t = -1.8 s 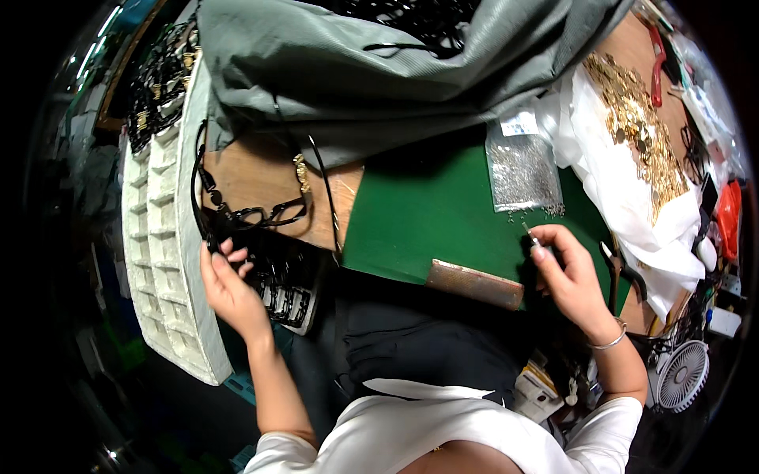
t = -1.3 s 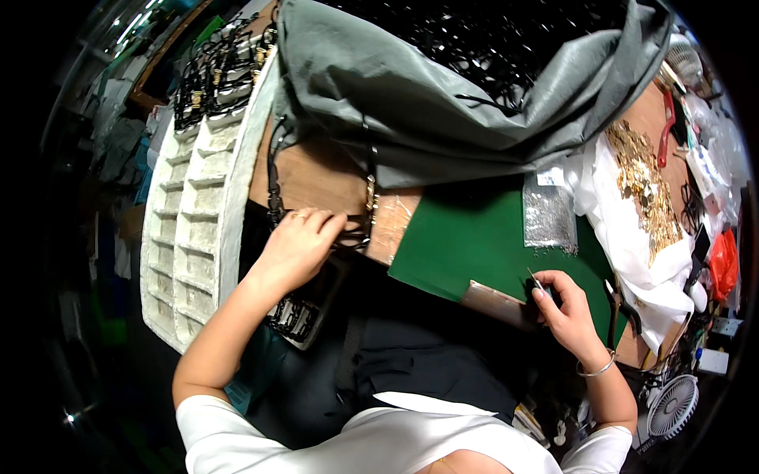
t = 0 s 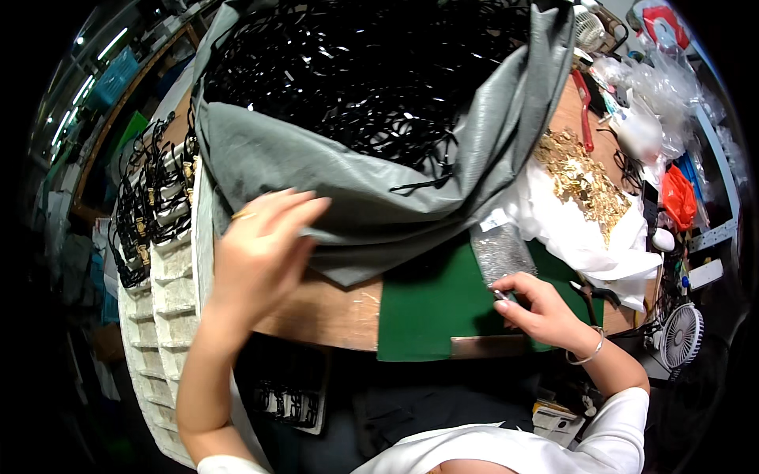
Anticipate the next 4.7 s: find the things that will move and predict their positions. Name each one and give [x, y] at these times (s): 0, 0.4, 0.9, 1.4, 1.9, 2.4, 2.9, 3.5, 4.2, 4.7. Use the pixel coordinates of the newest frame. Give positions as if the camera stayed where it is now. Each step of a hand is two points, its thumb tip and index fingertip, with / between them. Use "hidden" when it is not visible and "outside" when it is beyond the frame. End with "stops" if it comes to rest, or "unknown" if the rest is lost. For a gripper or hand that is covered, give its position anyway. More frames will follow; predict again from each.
teal electric screwdriver: [512, 299] [551, 308] [559, 312] [555, 305] [554, 189] [584, 303] [552, 339] [546, 324] [540, 302] [530, 301]
black glasses frame: hidden hidden hidden hidden [403, 364] [483, 334] [482, 351] [482, 346] [477, 352] [519, 380]
gold metal ornament: hidden hidden hidden hidden hidden [553, 322] [517, 359] [508, 357] [434, 362] [466, 364]
left hand: [305, 239]/[318, 200] [432, 111]/[430, 97] [427, 89]/[423, 109] [437, 121]/[419, 108] [150, 311]/[286, 90] [487, 369]/[464, 330] [510, 366]/[512, 342] [505, 364]/[510, 350] [439, 360]/[428, 336] [455, 344]/[471, 355]
right hand: [500, 307]/[496, 294] [544, 313]/[537, 302] [549, 315]/[542, 305] [547, 308]/[540, 301] [544, 192]/[545, 182] [561, 311]/[566, 307] [521, 352]/[529, 341] [521, 350]/[519, 325] [539, 311]/[537, 289] [528, 313]/[518, 291]

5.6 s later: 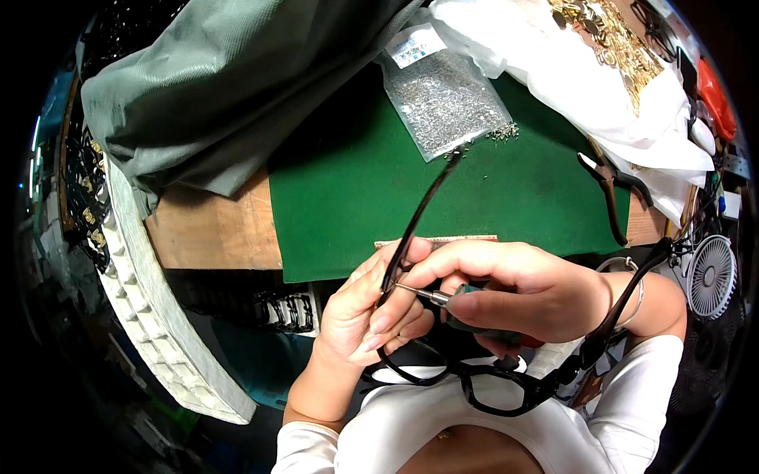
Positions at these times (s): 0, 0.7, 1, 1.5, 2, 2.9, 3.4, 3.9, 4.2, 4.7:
teal electric screwdriver: [477, 308] [487, 321] [505, 295] [500, 177] [486, 182] [484, 315] [531, 215] [560, 173] [587, 123] [620, 38]
black glasses frame: [455, 370] [464, 368] [461, 370] [463, 336] [458, 344] [474, 355] [381, 283] [348, 274] [330, 296] [384, 275]
gold metal ornament: [384, 294] [403, 289] [383, 304] [371, 297] [380, 261] [406, 272] [274, 242] hidden hidden hidden
left hand: [372, 262]/[423, 235] [390, 257]/[441, 235] [371, 252]/[424, 255] [344, 279]/[402, 244] [367, 247]/[415, 217] [392, 256]/[442, 232] [272, 227]/[293, 204] [425, 295]/[393, 276] [307, 354]/[284, 287] [412, 318]/[374, 276]
right hand: [452, 306]/[414, 298] [457, 297]/[430, 289] [480, 291]/[456, 275] [492, 197]/[472, 165] [498, 206]/[467, 168] [456, 282]/[433, 276] [507, 220]/[496, 194] [543, 182]/[543, 170] [556, 29]/[561, 27] [599, 32]/[603, 25]

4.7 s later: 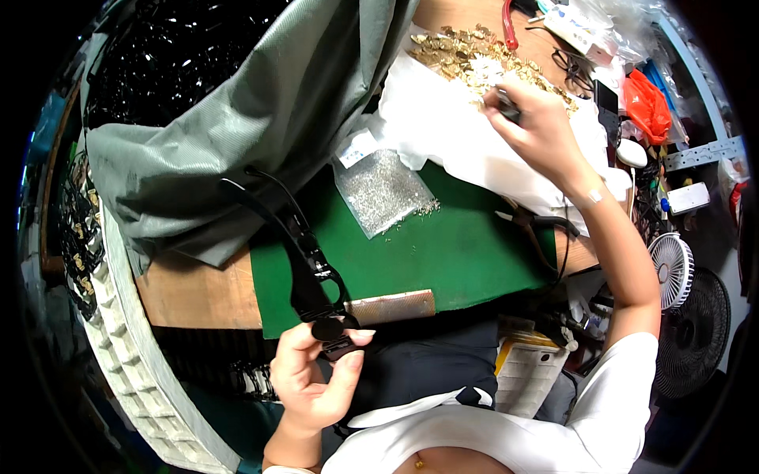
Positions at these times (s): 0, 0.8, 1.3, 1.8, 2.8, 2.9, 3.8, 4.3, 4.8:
teal electric screwdriver: [508, 107] [435, 277] [461, 268] [451, 246] [455, 250] [455, 250] [423, 349] [430, 349] [449, 251]
black glasses frame: [336, 318] [360, 311] [320, 345] [341, 328] [417, 368] [418, 369] [409, 391] [417, 396] [420, 373]
gold metal ornament: [487, 104] [393, 320] [256, 359] [288, 365] [344, 339] [345, 339] [353, 338] [362, 333] [357, 336]
left hand: [359, 347]/[329, 319] [397, 324]/[396, 306] [280, 367]/[290, 350] [289, 362]/[265, 314] [329, 323]/[363, 312] [330, 321]/[366, 305] [342, 317]/[378, 300] [349, 310]/[383, 299] [340, 343]/[382, 314]
right hand: [489, 108]/[494, 100] [396, 311]/[399, 272] [441, 288]/[439, 242] [450, 269]/[445, 232] [457, 264]/[439, 236] [456, 264]/[438, 236] [398, 331]/[383, 336] [401, 331]/[385, 329] [446, 264]/[431, 243]

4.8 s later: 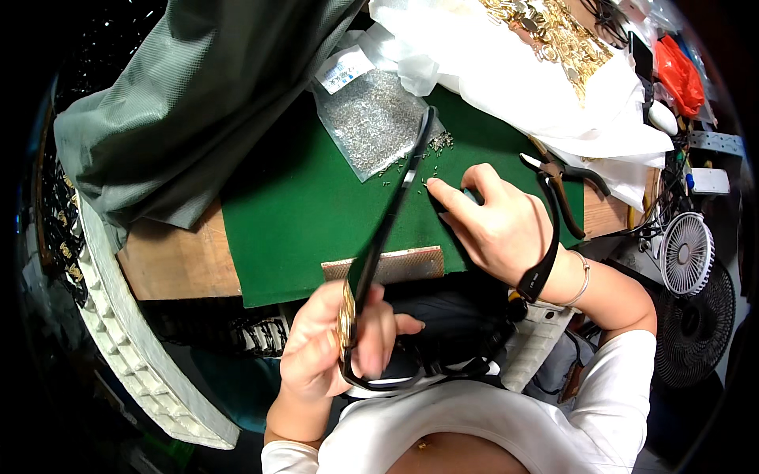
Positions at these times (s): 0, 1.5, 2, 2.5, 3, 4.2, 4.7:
teal electric screwdriver: [467, 199] [431, 327] [432, 332] [434, 328] [419, 229] [472, 169] [559, 131]
black glasses frame: [429, 372] [422, 371] [422, 373] [422, 369] [353, 324] hidden [155, 303]
gold metal ornament: [346, 320] [348, 296] [351, 295] [359, 288] hidden hidden hidden
left hand: [324, 331]/[381, 288] [334, 284]/[378, 253] [339, 284]/[382, 255] [343, 275]/[388, 251] [253, 288]/[243, 259] outside unknown
right hand: [462, 215]/[445, 187] [403, 297]/[375, 305] [405, 304]/[380, 313] [398, 295]/[379, 296] [412, 249]/[408, 223] [453, 182]/[441, 162] [545, 121]/[534, 114]

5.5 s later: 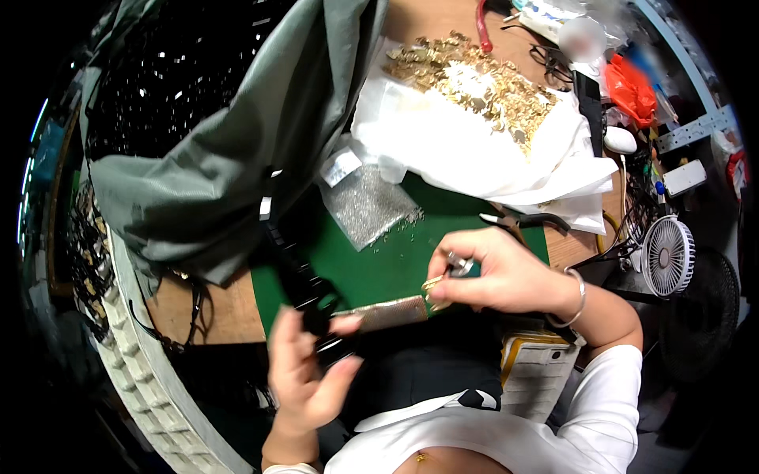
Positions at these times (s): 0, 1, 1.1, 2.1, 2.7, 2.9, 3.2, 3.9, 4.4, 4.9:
teal electric screwdriver: [465, 268] [423, 274] [423, 277] [455, 248] [447, 246] [427, 318] [411, 343] [423, 348] [434, 329] [436, 241]
black glasses frame: [320, 314] [355, 322] [354, 321] [343, 355] [405, 373] [395, 384] [403, 386] [407, 385] [404, 386] [405, 365]
gold metal ornament: [434, 293] [387, 325] [385, 328] hidden [340, 340] [342, 337] [347, 338] [357, 338] [347, 347] [349, 332]
left hand: [354, 355]/[281, 292] [393, 331]/[392, 311] [394, 335]/[393, 315] [231, 341]/[255, 346] [328, 318]/[363, 296] [333, 317]/[368, 295] [336, 318]/[371, 296] [349, 314]/[384, 299] [336, 316]/[369, 321] [334, 344]/[362, 308]
right hand: [438, 290]/[445, 280] [386, 320]/[384, 288] [384, 322]/[384, 288] [447, 263]/[431, 239] [444, 262]/[426, 238] [415, 309]/[393, 303] [392, 331]/[371, 336] [393, 327]/[384, 331] [414, 323]/[400, 313] [429, 256]/[414, 234]

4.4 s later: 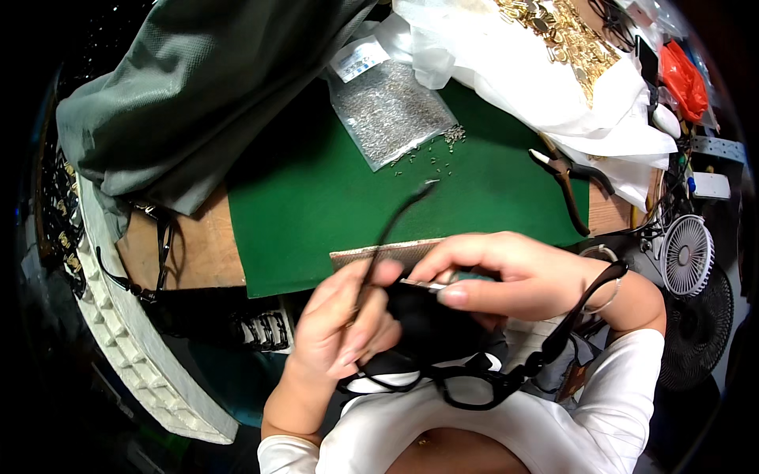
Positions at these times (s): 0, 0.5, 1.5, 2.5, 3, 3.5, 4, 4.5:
teal electric screwdriver: [474, 296] [477, 173] [448, 311] [497, 212] [541, 164] [579, 46] [521, 279] [503, 245]
black glasses frame: [428, 373] [436, 351] [439, 357] [353, 300] [321, 290] [334, 318] [375, 288] [372, 289]
gold metal ornament: [352, 314] [358, 296] [361, 277] [245, 262] hidden hidden hidden hidden
gold metal ornament: hidden hidden hidden hidden hidden [552, 49] [434, 325] [424, 309]
left hand: [338, 268]/[385, 277] [335, 313]/[377, 260] [341, 265]/[391, 237] [244, 239]/[271, 218] [397, 317]/[358, 294] [379, 378]/[349, 329] [427, 327]/[431, 284] [426, 307]/[435, 287]
right hand: [450, 287]/[427, 266] [464, 190]/[450, 159] [418, 289]/[390, 290] [468, 217]/[458, 206] [517, 166]/[521, 155] [557, 45]/[571, 46] [449, 318]/[469, 289] [438, 321]/[445, 261]

